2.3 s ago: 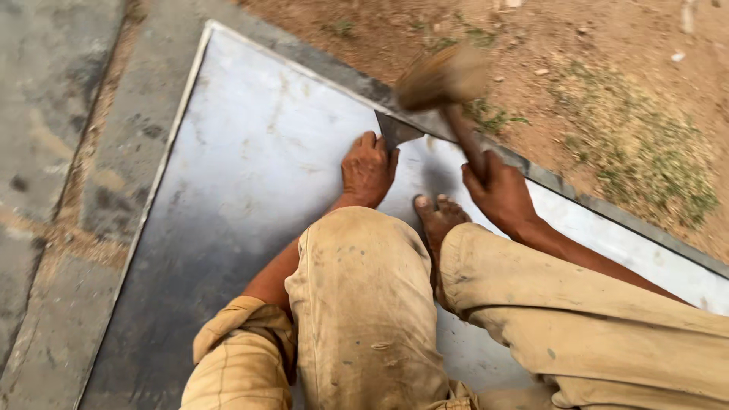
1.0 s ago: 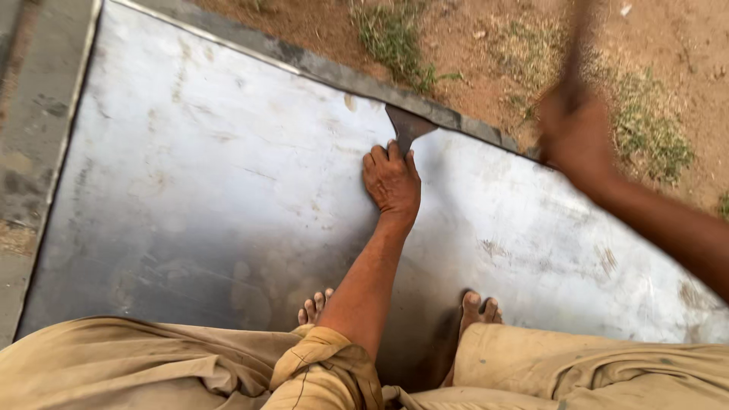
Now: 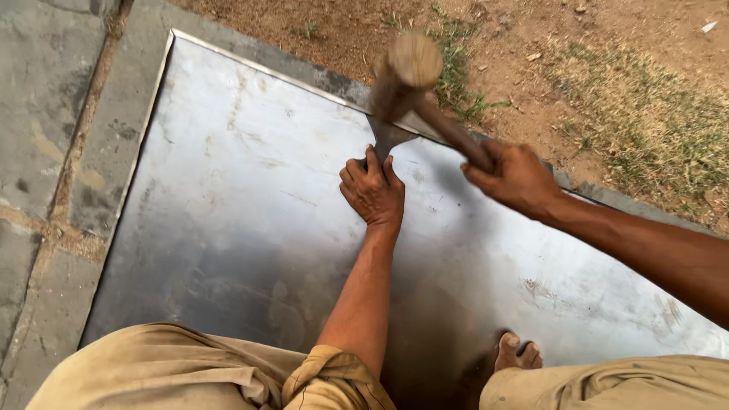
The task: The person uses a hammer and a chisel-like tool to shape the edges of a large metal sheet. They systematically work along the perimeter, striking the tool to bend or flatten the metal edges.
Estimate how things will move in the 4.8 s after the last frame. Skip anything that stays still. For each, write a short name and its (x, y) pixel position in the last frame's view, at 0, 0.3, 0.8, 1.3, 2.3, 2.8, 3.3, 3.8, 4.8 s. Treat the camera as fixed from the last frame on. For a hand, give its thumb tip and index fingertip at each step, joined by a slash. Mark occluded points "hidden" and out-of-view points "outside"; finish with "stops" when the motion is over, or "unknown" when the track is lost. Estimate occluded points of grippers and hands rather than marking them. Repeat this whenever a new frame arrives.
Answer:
wooden mallet: (419, 98) (402, 102) (357, 62) (558, 45) (664, 202) outside outside outside outside
wide flat metal chisel: (386, 136) (349, 125) (345, 121) (347, 125) (565, 213) (607, 229) (636, 241) (670, 257) (560, 214)
left hand: (392, 160)/(371, 149) (354, 145)/(334, 135) (344, 140)/(327, 130) (351, 147)/(335, 140) (570, 238)/(551, 229) (613, 251)/(593, 240) (644, 263)/(621, 252) (678, 282)/(651, 271) (556, 237)/(535, 238)
right hand: (462, 173)/(479, 177) (445, 162)/(458, 160) (419, 127)/(426, 126) (562, 131)/(568, 130) (708, 246)/(698, 266) outside outside outside outside

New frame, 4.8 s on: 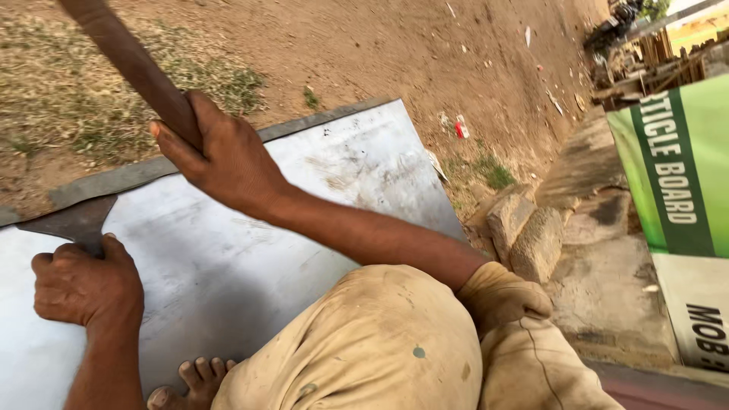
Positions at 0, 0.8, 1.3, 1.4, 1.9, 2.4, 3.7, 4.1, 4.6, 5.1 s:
wooden mallet: (120, 48) (19, 118) outside outside outside outside outside outside outside outside
wide flat metal chisel: (77, 223) outside outside outside outside outside outside outside outside outside
left hand: (108, 243)/(87, 266) outside outside outside outside outside outside outside outside outside
right hand: (174, 150)/(200, 147) (52, 194)/(97, 189) outside/(9, 216) (2, 293)/(41, 274) outside outside outside outside (35, 272)/(71, 260) (77, 256)/(110, 250)

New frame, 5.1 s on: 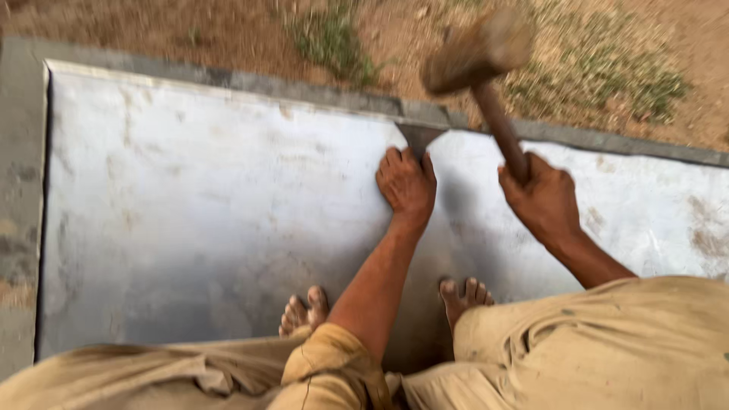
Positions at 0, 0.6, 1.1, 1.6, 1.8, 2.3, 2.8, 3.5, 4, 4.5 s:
wooden mallet: (481, 77) (380, 82) (535, 67) (528, 112) (618, 86) outside (580, 133) (529, 127) (516, 92) (443, 104)
wide flat metal chisel: (419, 138) (348, 122) (421, 139) (476, 146) (492, 149) (522, 154) (528, 156) (480, 150) (452, 141) (415, 143)
left hand: (426, 156)/(408, 154) (357, 140)/(339, 137) (431, 160)/(411, 156) (484, 165)/(464, 166) (502, 171)/(482, 169) (533, 174)/(514, 175) (537, 174)/(516, 174) (488, 165)/(470, 168) (459, 159)/(440, 161) (424, 155)/(402, 153)
right hand: (499, 172)/(513, 180) (431, 157)/(446, 153) (512, 154)/(525, 166) (552, 192)/(573, 200) (603, 182)/(614, 192) (673, 182)/(683, 196) (612, 206)/(631, 215) (557, 197)/(577, 201) (534, 170)/(555, 169) (492, 170)/(512, 161)

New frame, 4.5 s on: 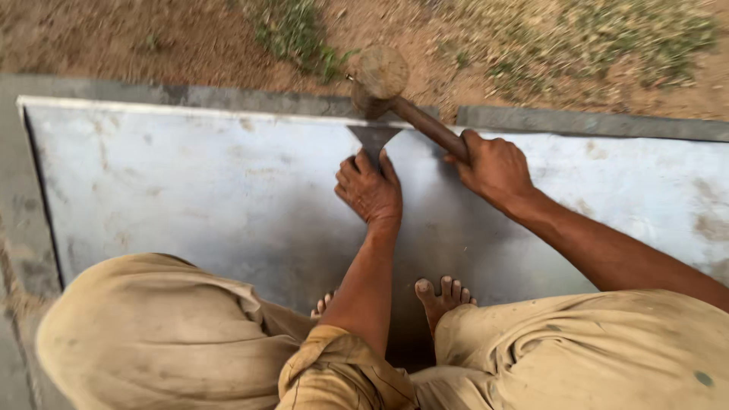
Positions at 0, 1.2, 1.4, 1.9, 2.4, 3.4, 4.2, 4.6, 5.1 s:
wooden mallet: (395, 100) outside outside outside outside outside outside (586, 78) (637, 85)
wide flat metal chisel: (374, 140) (359, 143) (358, 140) (450, 174) (648, 146) (598, 135) (549, 139) (501, 137) (464, 137)
left hand: (384, 152)/(362, 150) (372, 151)/(347, 160) (367, 157)/(347, 157) (459, 188)/(437, 192) (646, 163)/(642, 160) (611, 151)/(586, 152) (560, 157)/(537, 158) (515, 147)/(491, 145) (475, 147)/(452, 147)
right hand: (448, 166)/(470, 155) outside outside outside outside outside outside (643, 157)/(651, 157) (609, 126)/(614, 132)

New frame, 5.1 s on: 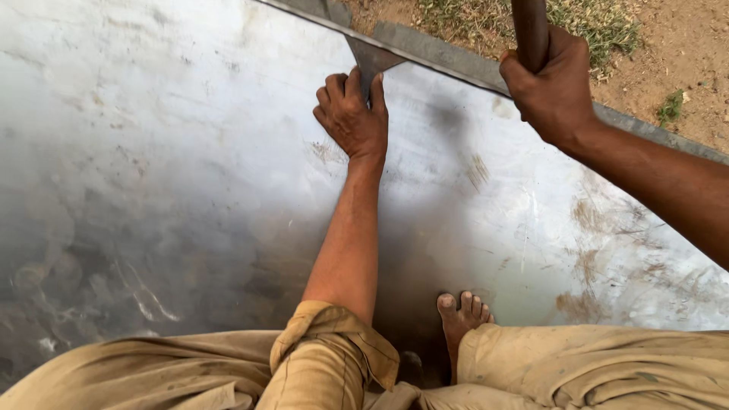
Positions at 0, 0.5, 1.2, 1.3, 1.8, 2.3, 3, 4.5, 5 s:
wooden mallet: (530, 25) outside (710, 55) outside (672, 102) (621, 90) (510, 37) outside outside
wide flat metal chisel: (370, 60) (349, 51) (394, 70) (447, 93) (525, 119) (466, 98) (388, 67) (615, 152) (578, 142)
left hand: (380, 76)/(357, 69) (360, 62)/(334, 56) (399, 90)/(378, 81) (455, 114)/(439, 109) (529, 135)/(510, 133) (471, 116)/(451, 106) (394, 88)/(373, 78) (620, 176)/(602, 168) (585, 166)/(563, 153)
right hand: (499, 67)/(504, 79) (435, 75)/(442, 74) (632, 78)/(638, 106) outside (623, 148)/(635, 156) (576, 122)/(589, 138) (488, 90)/(503, 99) outside outside

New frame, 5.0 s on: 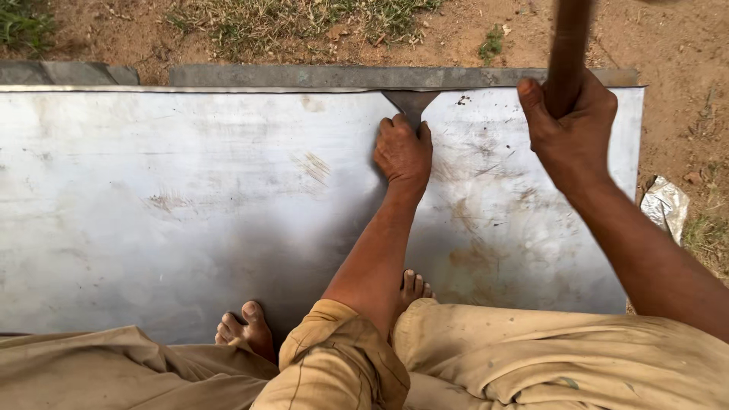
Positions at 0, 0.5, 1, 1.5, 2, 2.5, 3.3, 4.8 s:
wooden mallet: (569, 40) (434, 54) (360, 57) (323, 67) (623, 123) (718, 227) outside outside
wide flat metal chisel: (410, 105) (361, 108) (321, 108) (309, 109) (463, 125) (536, 131) (605, 102) (588, 105)
left hand: (426, 123)/(404, 119) (375, 125)/(354, 126) (336, 123)/(316, 124) (322, 125)/(302, 123) (467, 166)/(458, 142) (572, 170)/(564, 143) (600, 150)/(607, 136) (592, 147)/(602, 136)
right hand: (519, 95)/(534, 109) (436, 118)/(453, 129) (389, 123)/(407, 125) (360, 120)/(380, 109) (576, 211)/(583, 226) (639, 288)/(630, 305) outside outside

